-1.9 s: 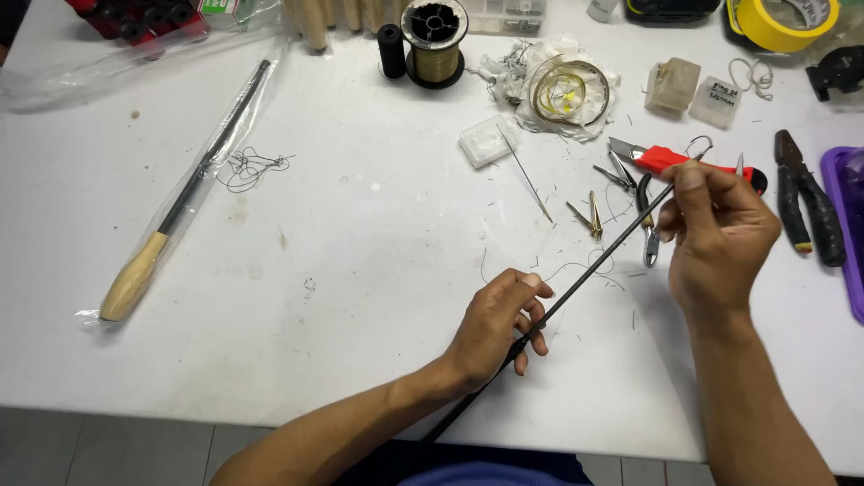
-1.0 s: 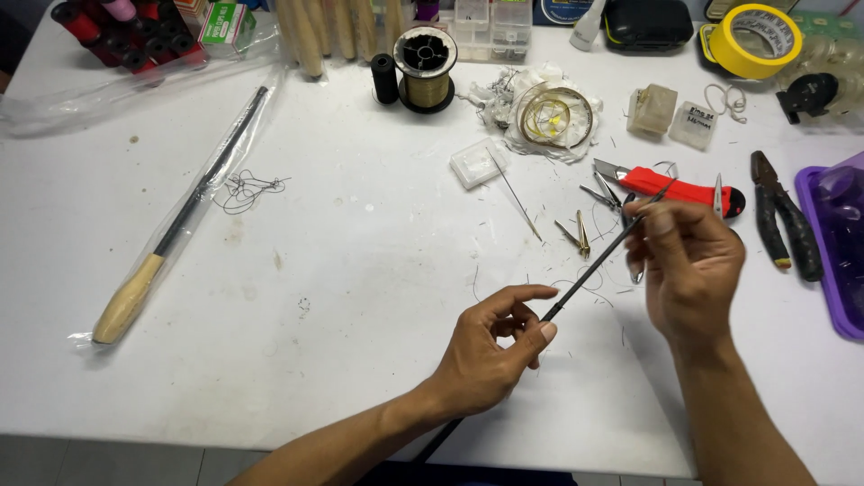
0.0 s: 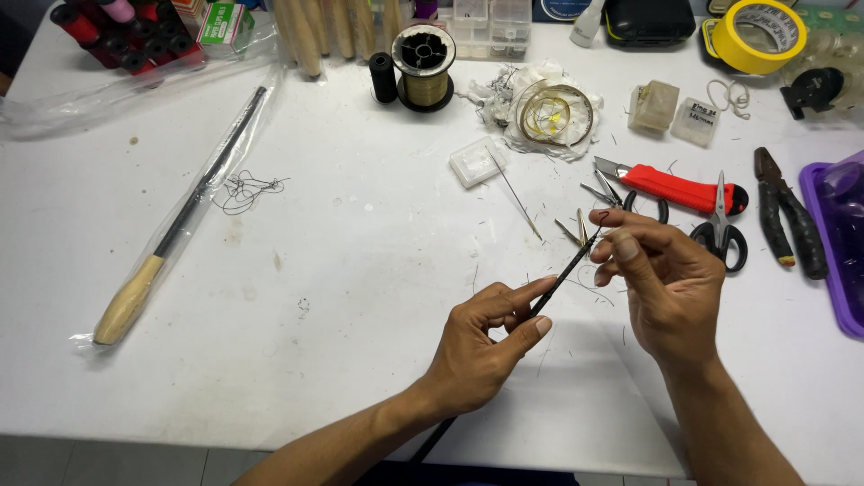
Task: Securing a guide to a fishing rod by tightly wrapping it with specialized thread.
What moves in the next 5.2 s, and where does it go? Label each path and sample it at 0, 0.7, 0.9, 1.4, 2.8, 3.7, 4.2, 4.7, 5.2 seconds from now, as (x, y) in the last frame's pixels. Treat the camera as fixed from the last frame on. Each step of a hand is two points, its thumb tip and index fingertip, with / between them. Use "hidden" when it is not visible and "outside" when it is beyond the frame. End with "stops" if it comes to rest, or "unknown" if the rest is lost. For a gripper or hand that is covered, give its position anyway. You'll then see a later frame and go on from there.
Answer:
fine gold wrapping thread: hidden hidden hidden (552, 286) (556, 301) (556, 302) (557, 301) (561, 301) (565, 308)
left hand: (546, 322)/(553, 278) (542, 320)/(549, 276) (540, 315)/(541, 301) (535, 313)/(541, 301) (534, 320)/(534, 287) stops
right hand: (618, 242)/(611, 246) (604, 254)/(594, 253) (584, 268)/(577, 276) (565, 288)/(558, 298) (570, 315)/(573, 318) (569, 312)/(572, 317) (569, 312)/(573, 318) (578, 310)/(580, 318) (587, 317)/(587, 323)

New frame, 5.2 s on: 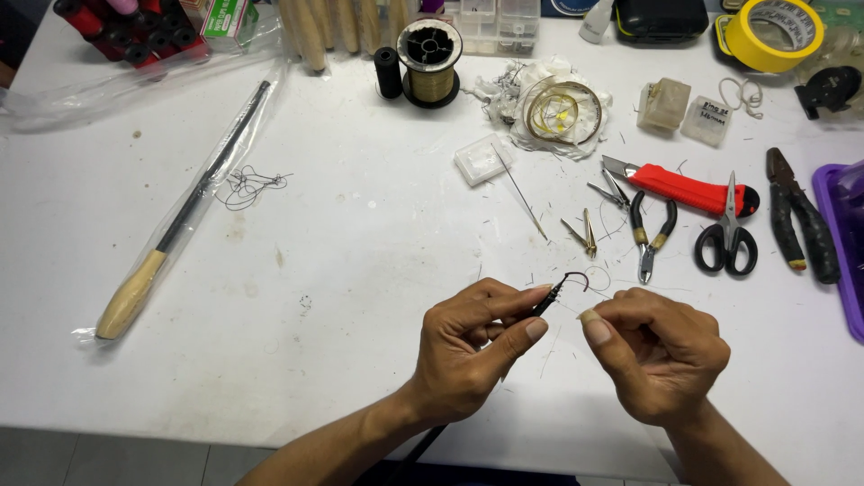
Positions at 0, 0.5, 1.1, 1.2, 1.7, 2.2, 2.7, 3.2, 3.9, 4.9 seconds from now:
long thin metal needle tool: (521, 193) (521, 193) (521, 193) (521, 193) (521, 193) (521, 193) (515, 171) (520, 169) (518, 169) (642, 282)
fine gold wrapping thread: (571, 309) (567, 308) (546, 321) (546, 322) (543, 318) hidden hidden hidden hidden hidden
right hand: (594, 319)/(594, 324) (579, 316)/(580, 317) (544, 332)/(549, 334) (546, 333)/(548, 336) (534, 340)/(538, 346) (525, 212)/(535, 201) (527, 181)/(540, 187) (534, 168)/(542, 171) (530, 168)/(537, 173) (680, 294)/(691, 295)

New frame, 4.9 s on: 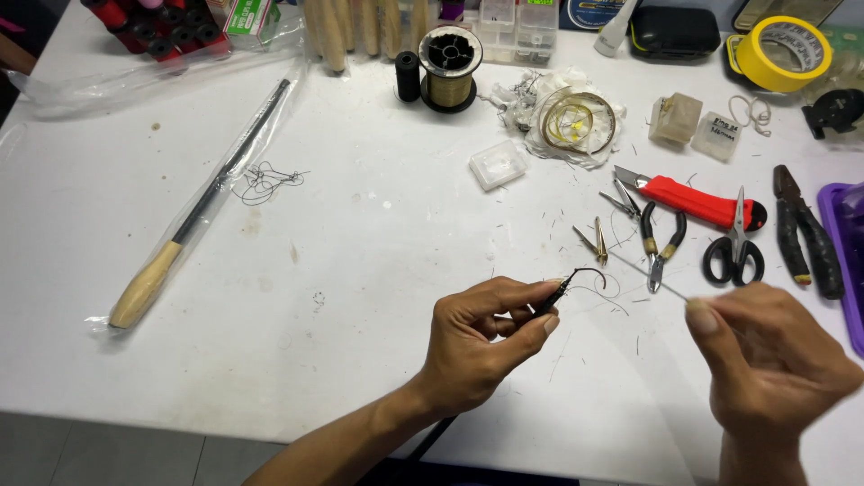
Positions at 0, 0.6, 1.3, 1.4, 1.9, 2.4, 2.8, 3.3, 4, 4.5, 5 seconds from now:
long thin metal needle tool: (667, 288) (623, 339) (654, 337) (677, 322) (589, 208) (511, 198) (516, 208) stops
brass nail clipper: (595, 243) (595, 243) (595, 243) (595, 243) (595, 243) (595, 243) (595, 243) (603, 233) (640, 202) (680, 238) (602, 260)
left hand: (551, 323)/(557, 285) (554, 327)/(559, 291) (553, 326)/(559, 290) (552, 327)/(558, 288) (554, 327)/(559, 288) (548, 317)/(554, 278) (546, 313)/(550, 276) (546, 313)/(550, 277) (546, 310)/(539, 272) (546, 309)/(536, 264) (549, 311)/(549, 277)
right hand: (696, 302)/(707, 304) (652, 354)/(672, 353) (684, 355)/(700, 354) (708, 340)/(726, 336) (593, 230)/(597, 235) (513, 211)/(523, 218) (565, 199)/(578, 206) (579, 232)/(603, 222) (619, 199)/(627, 211) (651, 260)/(676, 205) (604, 309)/(584, 238)

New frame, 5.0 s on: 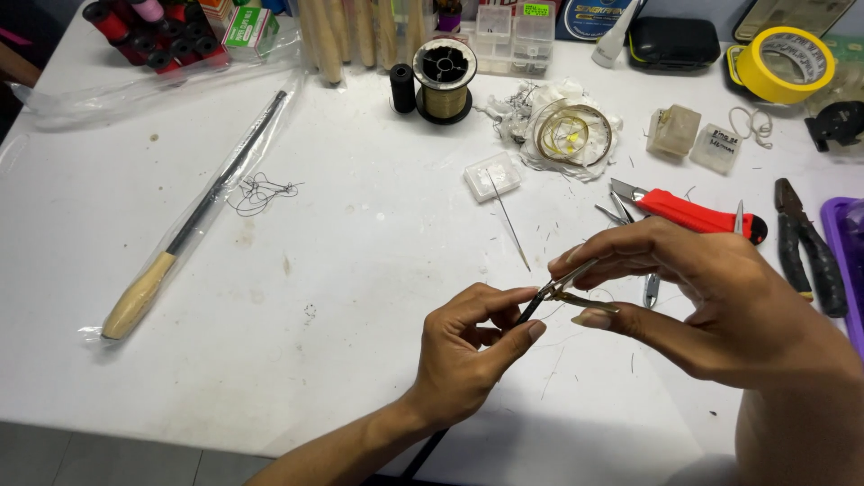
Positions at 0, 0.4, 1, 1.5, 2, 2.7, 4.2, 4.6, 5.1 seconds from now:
black fishing rod with cord tip: (528, 312) (529, 310) (527, 310) (527, 311) (527, 311) (530, 314) (540, 320) stops
brass nail clipper: (572, 288) (564, 286) (554, 288) (558, 292) (560, 287) (579, 256) stops
left hand: (538, 327)/(538, 292) (537, 327)/(535, 289) (535, 328)/(535, 288) (536, 328)/(535, 289) (535, 327)/(534, 286) (541, 327)/(531, 311) (539, 338)/(541, 302) stops
right hand: (588, 329)/(568, 257) (577, 323)/(560, 264) (579, 327)/(561, 270) (589, 321)/(563, 273) (594, 311)/(571, 272) (564, 244)/(583, 242) (605, 345)/(598, 340) (611, 346)/(604, 342) (611, 342)/(604, 335)

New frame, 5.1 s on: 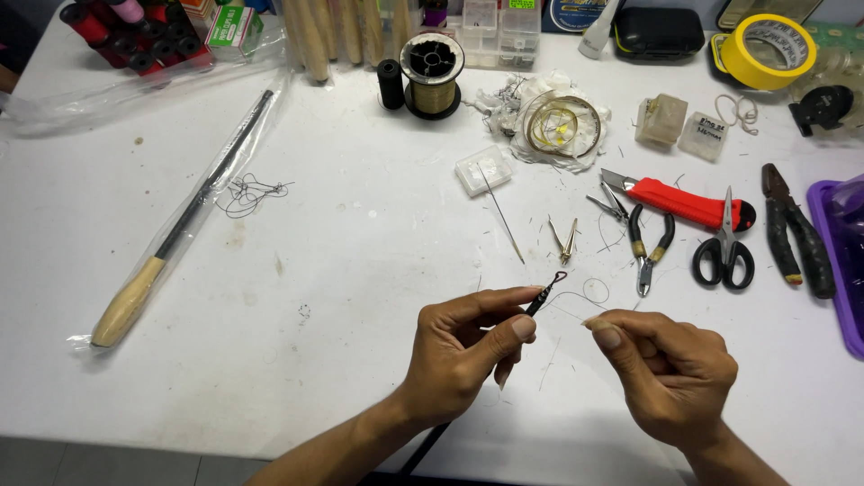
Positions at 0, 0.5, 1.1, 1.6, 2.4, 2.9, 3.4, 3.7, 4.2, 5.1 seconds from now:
left hand: (528, 325)/(539, 294) (536, 335)/(532, 308) (528, 325)/(535, 312) (520, 320)/(540, 311) (535, 335)/(534, 320) (531, 335)/(525, 303) (529, 332)/(524, 309) (529, 330)/(526, 309) (528, 331)/(522, 304) (526, 328)/(529, 312)
right hand: (605, 329)/(597, 323) (605, 330)/(600, 326) (605, 328)/(597, 323) (603, 329)/(596, 327) (601, 331)/(594, 329) (594, 338)/(589, 338) stops

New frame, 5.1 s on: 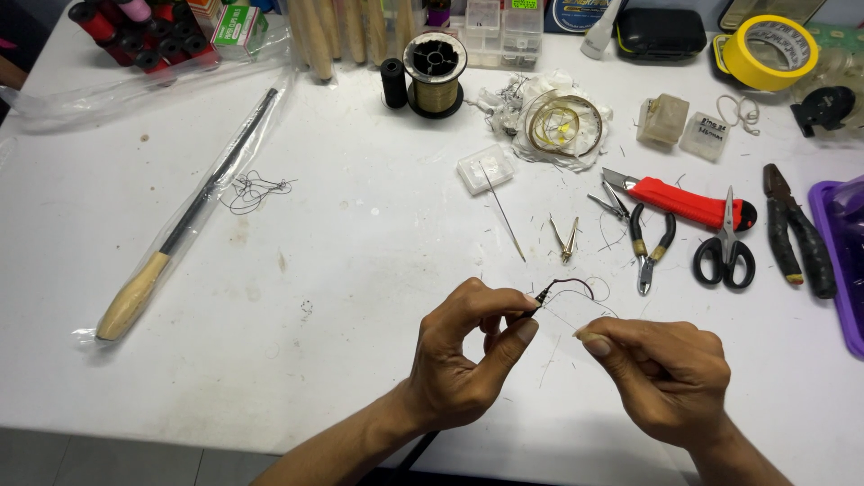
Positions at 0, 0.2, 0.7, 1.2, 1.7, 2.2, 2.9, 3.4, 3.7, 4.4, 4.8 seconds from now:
left hand: (527, 324)/(529, 307) (527, 323)/(531, 309) (528, 324)/(517, 298) (538, 336)/(517, 313) (519, 317)/(544, 316) (533, 331)/(521, 324) (535, 332)/(523, 323) (531, 331)/(526, 327) (525, 321)/(543, 325) (529, 325)/(535, 327) (538, 330)/(525, 332)
right hand: (593, 338)/(586, 336) (592, 337)/(585, 337) (602, 334)/(594, 335) (608, 332)/(602, 335) (610, 332)/(604, 333) (614, 336)/(608, 337) (618, 343)/(615, 341) (605, 341)/(599, 341) (617, 334)/(609, 337) (609, 335)/(603, 338) (600, 334)/(594, 337)

